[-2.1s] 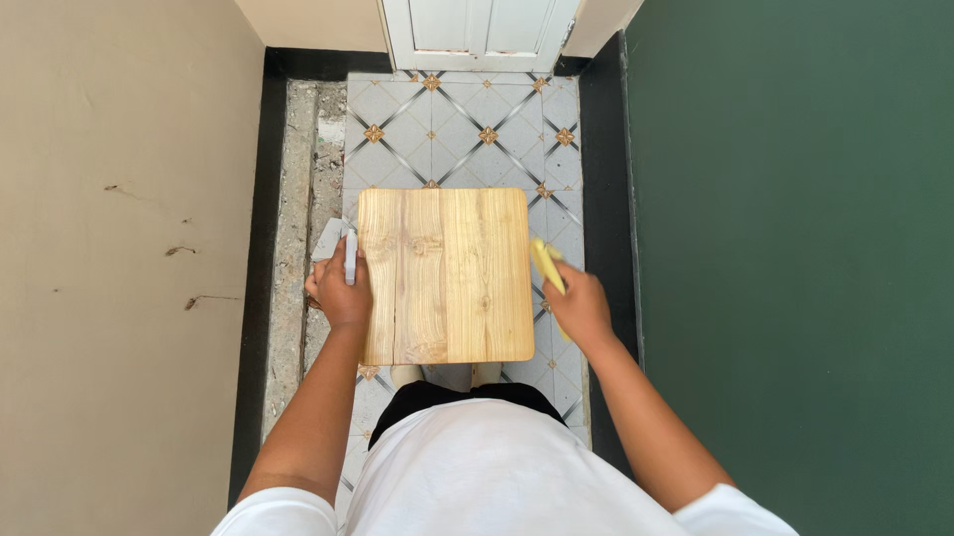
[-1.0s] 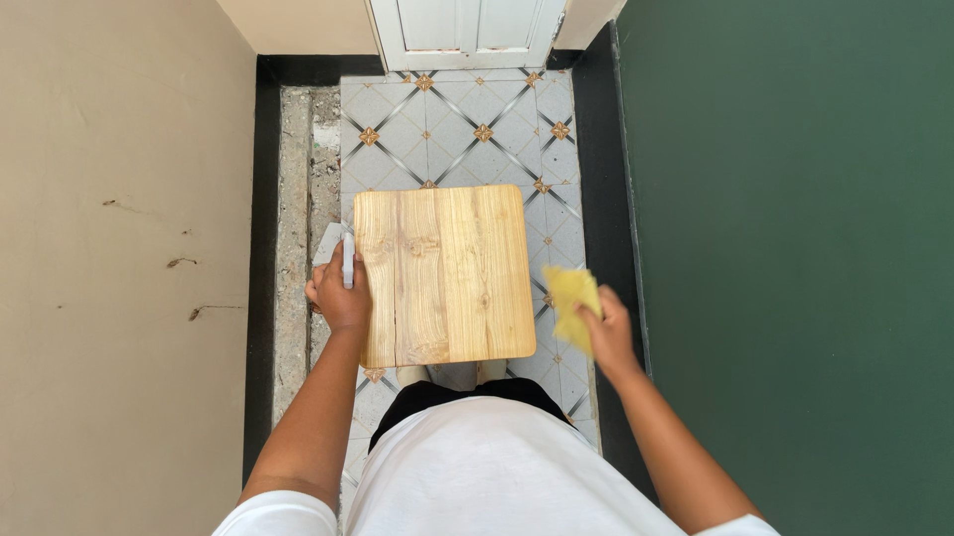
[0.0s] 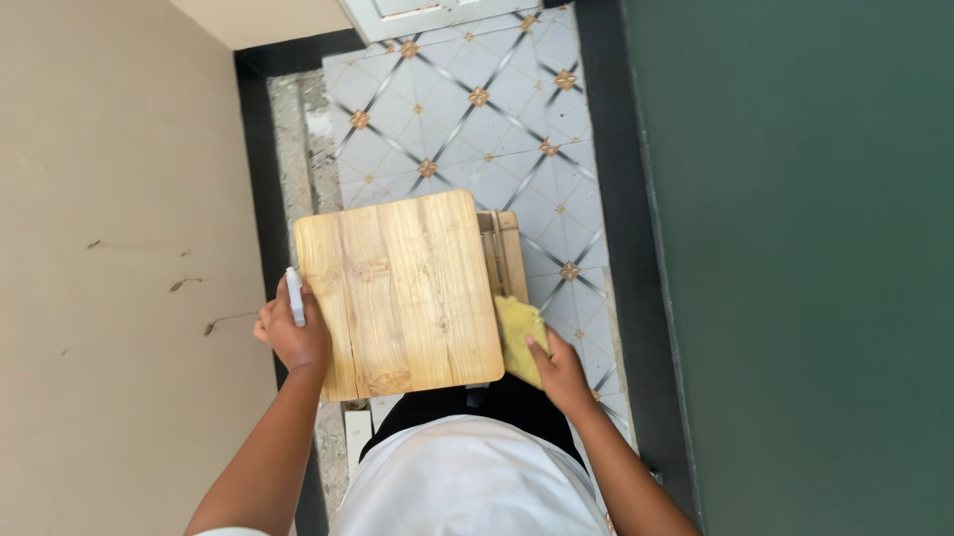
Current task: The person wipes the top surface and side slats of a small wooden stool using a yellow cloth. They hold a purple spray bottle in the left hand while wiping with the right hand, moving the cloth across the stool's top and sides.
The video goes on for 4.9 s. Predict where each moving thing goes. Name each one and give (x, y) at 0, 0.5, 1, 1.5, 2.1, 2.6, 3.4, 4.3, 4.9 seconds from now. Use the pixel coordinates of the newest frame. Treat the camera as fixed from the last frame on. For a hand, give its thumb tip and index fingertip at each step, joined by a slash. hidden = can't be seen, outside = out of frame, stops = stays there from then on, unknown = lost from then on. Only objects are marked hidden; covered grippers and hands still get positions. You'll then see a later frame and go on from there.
yellow cloth: (520, 333) (488, 202) (519, 336) (513, 234) (492, 230) (493, 195) (517, 324) (420, 393) (480, 331)
purple spray bottle: (297, 302) (302, 302) (306, 298) (300, 306) (304, 301) (304, 300) (306, 301) (309, 305) (315, 307)
right hand: (529, 340)/(525, 325) (491, 226)/(492, 200) (531, 356)/(515, 324) (513, 246)/(514, 243) (494, 244)/(486, 233) (497, 213)/(489, 199) (522, 358)/(514, 316) (431, 428)/(400, 397) (460, 355)/(462, 316)

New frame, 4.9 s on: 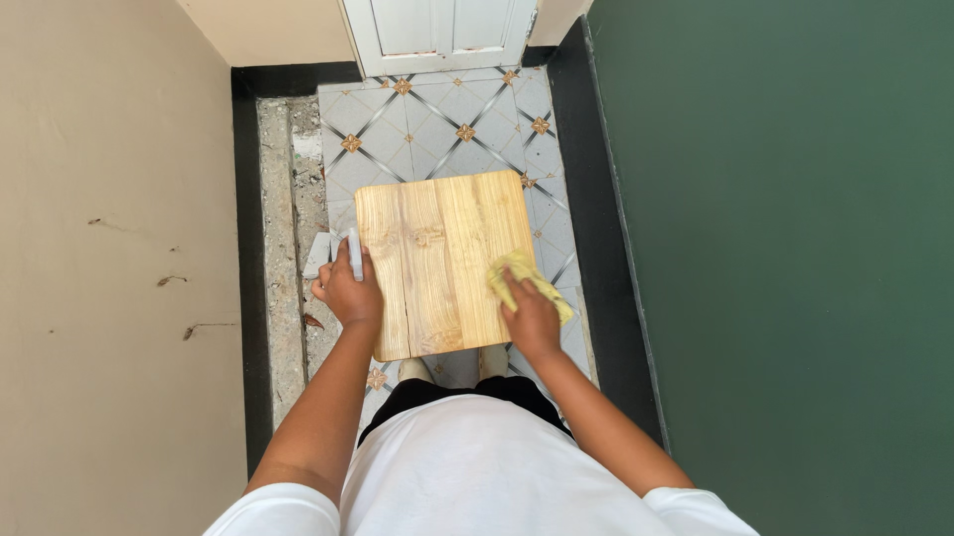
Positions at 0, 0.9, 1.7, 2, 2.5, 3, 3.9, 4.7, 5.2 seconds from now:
yellow cloth: (523, 283) (514, 236) (502, 324) (534, 226) (462, 284) (543, 260) (476, 298) (487, 212) (477, 303)
right hand: (502, 306)/(506, 269) (506, 246)/(517, 228) (514, 345)/(493, 321) (525, 233)/(540, 222) (434, 313)/(441, 300) (549, 244)/(553, 241) (475, 330)/(444, 315) (464, 222)/(468, 198) (470, 335)/(448, 302)

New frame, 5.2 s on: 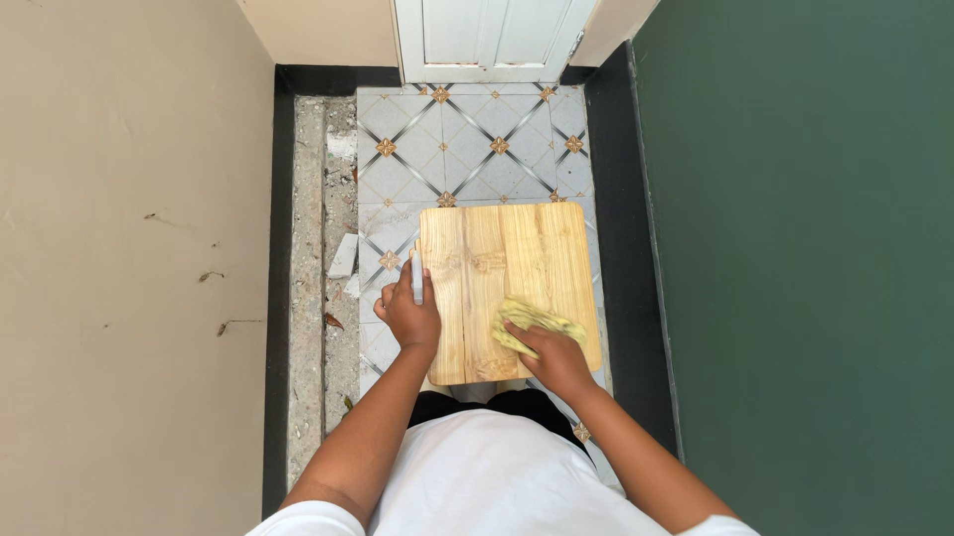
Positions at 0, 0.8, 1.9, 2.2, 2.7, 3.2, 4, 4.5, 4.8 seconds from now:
yellow cloth: (532, 325) (568, 246) (532, 260) (538, 252) (536, 246) (484, 292) (418, 206) (445, 280) (458, 256)
purple spray bottle: (416, 280) (426, 280) (449, 322) (470, 312) (483, 309) (421, 352) (366, 351) stops
left hand: (428, 274)/(413, 262) (440, 281)/(417, 256) (448, 301)/(436, 298) (491, 300)/(449, 289) (511, 302)/(455, 308) (445, 334)/(395, 358) (389, 327)/(340, 356) stops
right hand: (520, 355)/(503, 320) (552, 264)/(545, 237) (522, 271)/(513, 255) (530, 266)/(521, 249) (531, 263)/(523, 243) (475, 307)/(470, 295) (424, 224)/(415, 208) (460, 306)/(432, 304) (470, 264)/(455, 263)

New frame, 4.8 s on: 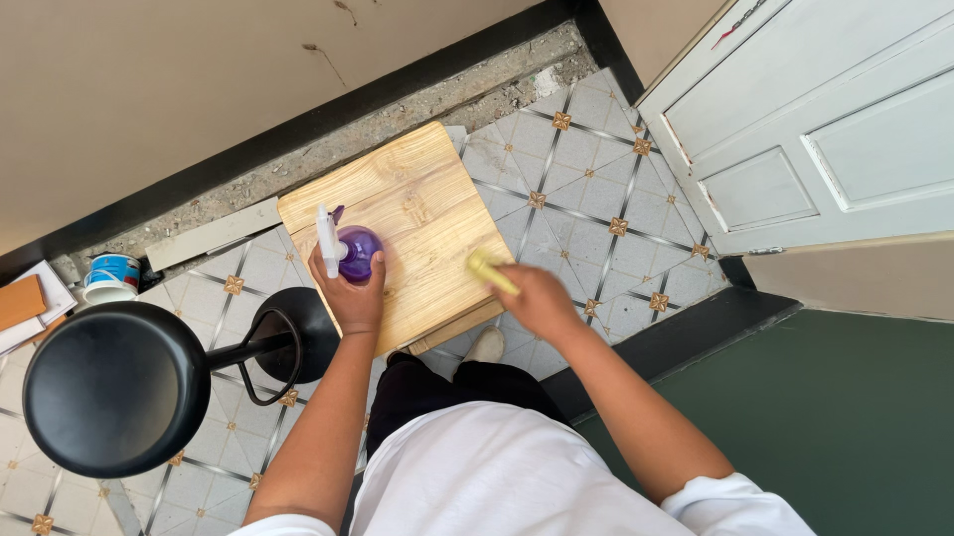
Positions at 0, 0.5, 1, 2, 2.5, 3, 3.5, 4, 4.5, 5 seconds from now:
yellow cloth: (490, 271) (464, 220) (497, 302) (479, 254) (485, 135) (457, 220) (502, 202) (477, 232) (519, 256) (458, 264)
purple spray bottle: (349, 250) (343, 252) (366, 255) (366, 254) (369, 259) (369, 256) (372, 257) (370, 258) (377, 256) (377, 252)
left hand: (384, 253)/(326, 235) (380, 255)/(321, 239) (400, 260)/(343, 238) (402, 258)/(345, 236) (404, 262)/(346, 237) (405, 261)/(346, 237) (406, 263)/(351, 239) (404, 263)/(346, 239) (412, 260)/(357, 238) (410, 257)/(355, 232)
right hand: (490, 288)/(483, 272) (439, 251)/(434, 219) (495, 322)/(502, 323) (463, 284)/(451, 269) (475, 150)/(475, 131) (449, 256)/(426, 233) (500, 223)/(498, 211) (466, 265)/(445, 233) (510, 250)/(506, 244) (441, 296)/(426, 263)

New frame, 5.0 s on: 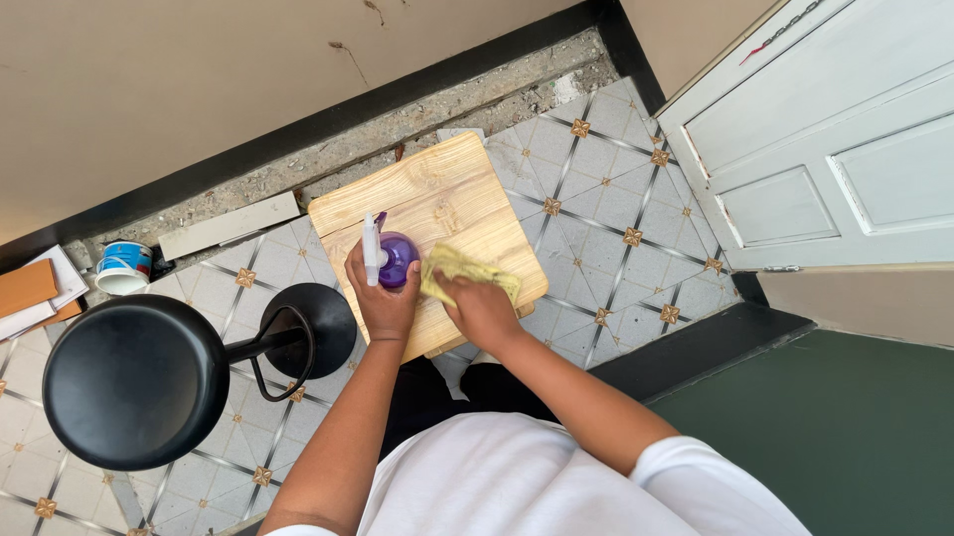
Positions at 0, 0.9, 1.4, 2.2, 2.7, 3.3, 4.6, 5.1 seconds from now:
yellow cloth: (467, 274) (508, 224) (499, 318) (490, 253) (569, 275) (473, 242) (464, 184) (495, 236)
right hand: (448, 305)/(435, 271) (482, 245)/(477, 221) (492, 339)/(493, 335) (466, 278)/(459, 253) (567, 257)/(559, 270) (451, 270)/(440, 246) (451, 217)/(440, 187) (496, 250)/(497, 250)

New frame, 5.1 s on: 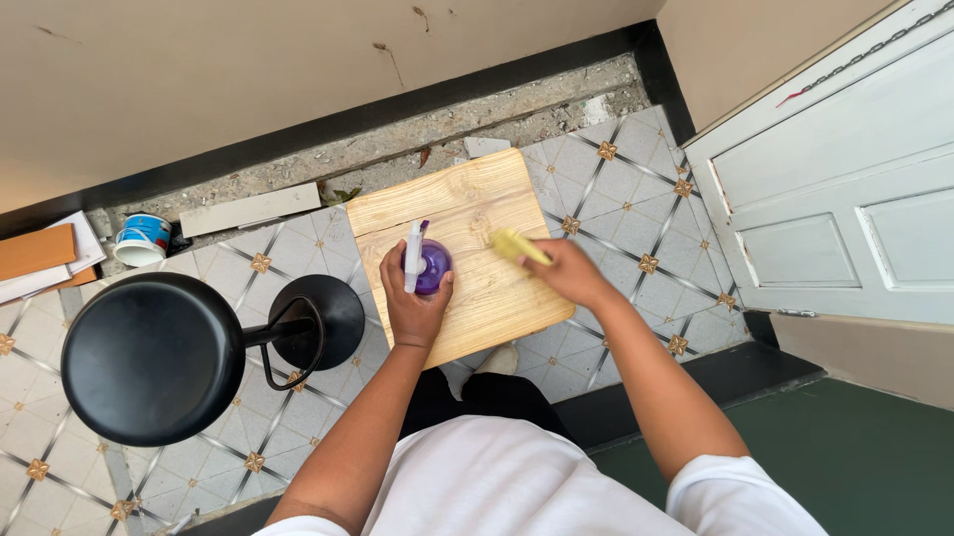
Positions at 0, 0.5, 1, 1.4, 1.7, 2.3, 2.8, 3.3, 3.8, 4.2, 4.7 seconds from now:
yellow cloth: (519, 247) (511, 178) (549, 290) (555, 305) (578, 330) (639, 367) (632, 361) (621, 352) (614, 375) (550, 400) (491, 409)
purple spray bottle: (425, 264) (420, 262) (431, 262) (437, 274) (465, 310) (552, 334) (542, 317) stops
left hand: (452, 275)/(402, 240) (449, 273)/(396, 238) (456, 275)/(407, 238) (464, 285)/(418, 249) (493, 318)/(447, 277) (559, 353)/(551, 291) (548, 348)/(519, 275) (458, 279)/(447, 247) (474, 255)/(468, 259) (467, 252)/(462, 260) (464, 254)/(460, 261)
right hand: (519, 261)/(518, 261) (488, 195)/(487, 171) (526, 315)/(517, 292) (528, 323)/(535, 300) (547, 340)/(559, 317) (605, 371)/(619, 348) (595, 367)/(612, 341) (584, 359)/(602, 331) (577, 377)/(601, 349) (509, 393)/(543, 368) (457, 405)/(478, 380)

